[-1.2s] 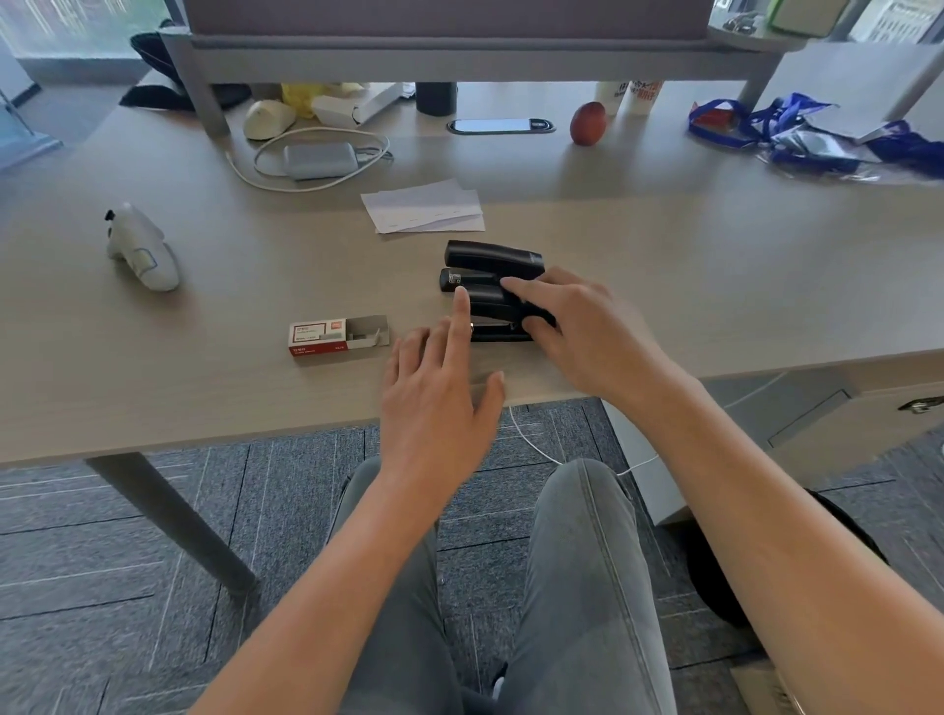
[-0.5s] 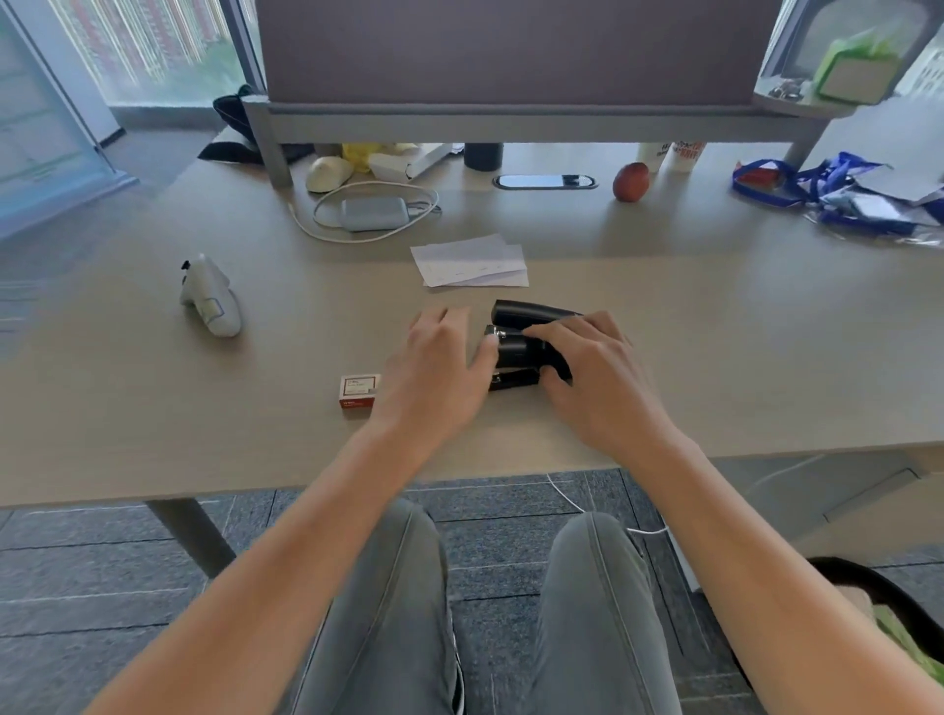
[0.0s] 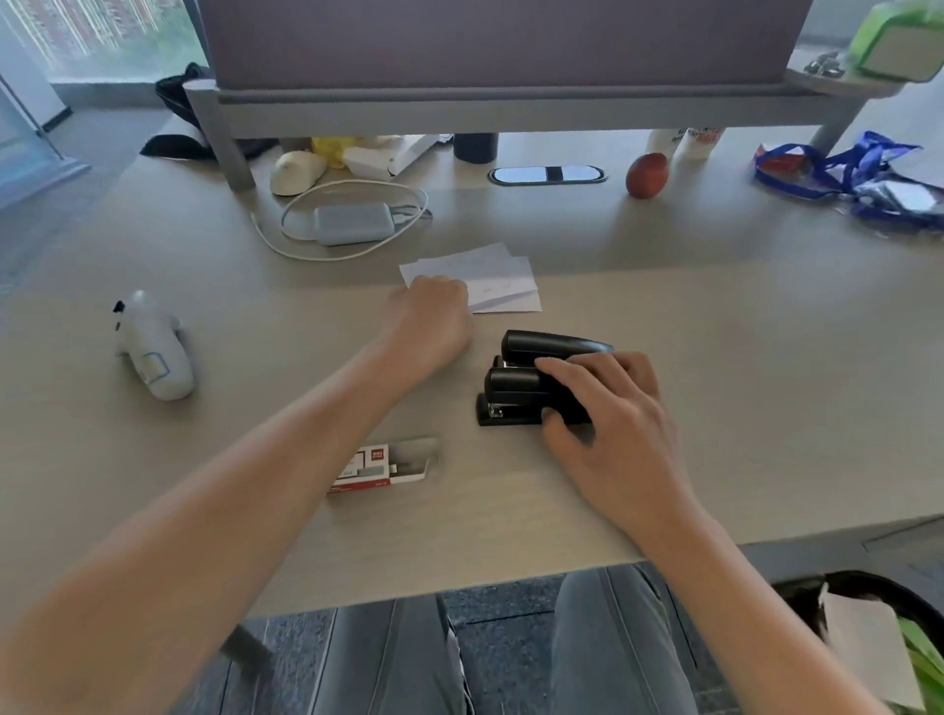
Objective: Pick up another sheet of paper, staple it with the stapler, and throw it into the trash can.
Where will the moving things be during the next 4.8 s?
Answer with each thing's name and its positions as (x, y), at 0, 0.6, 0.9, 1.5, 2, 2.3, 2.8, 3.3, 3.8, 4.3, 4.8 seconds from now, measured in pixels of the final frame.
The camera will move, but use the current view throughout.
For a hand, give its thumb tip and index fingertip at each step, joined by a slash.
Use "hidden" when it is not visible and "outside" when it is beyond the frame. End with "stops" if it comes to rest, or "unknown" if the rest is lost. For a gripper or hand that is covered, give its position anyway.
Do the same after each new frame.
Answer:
black stapler: (533, 397) (533, 396) (578, 389) (637, 456) (638, 478) (642, 473) (638, 480) (625, 474) (579, 429) (607, 470) (607, 470)
white sheet of paper: (472, 276) (490, 294) (503, 276) (534, 399) (534, 427) (543, 416) (538, 434) (494, 420) (455, 399) (551, 407) (590, 415)
left hand: (452, 307)/(450, 308) (440, 294)/(444, 286) (440, 286)/(450, 288) (476, 405)/(495, 379) (482, 419)/(508, 384) (489, 401)/(478, 370) (508, 471)/(518, 449) (455, 450)/(470, 433) (402, 425)/(412, 424) (418, 420)/(468, 430) (477, 416)/(502, 437)
right hand: (554, 411)/(549, 362) (525, 430)/(549, 402) (574, 441)/(589, 426) (661, 458)/(626, 475) (655, 462)/(607, 482) (663, 453)/(617, 468) (651, 452)/(611, 480) (605, 477)/(603, 484) (574, 451)/(588, 371) (644, 399)/(640, 419) (681, 410)/(684, 441)

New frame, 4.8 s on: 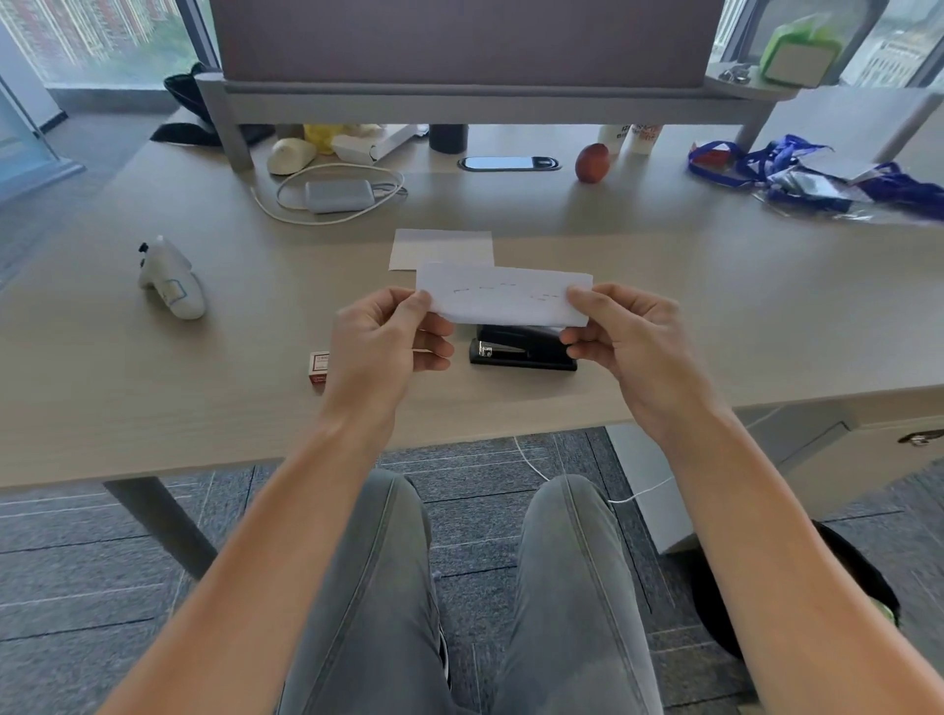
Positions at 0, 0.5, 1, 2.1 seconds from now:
white sheet of paper: (503, 295) (642, 351) outside (903, 627)
left hand: (423, 298)/(440, 311) (548, 339)/(555, 317) (848, 511)/(876, 510) (857, 669)/(814, 623)
right hand: (568, 292)/(564, 307) (744, 347)/(708, 352) outside (911, 673)/(921, 678)

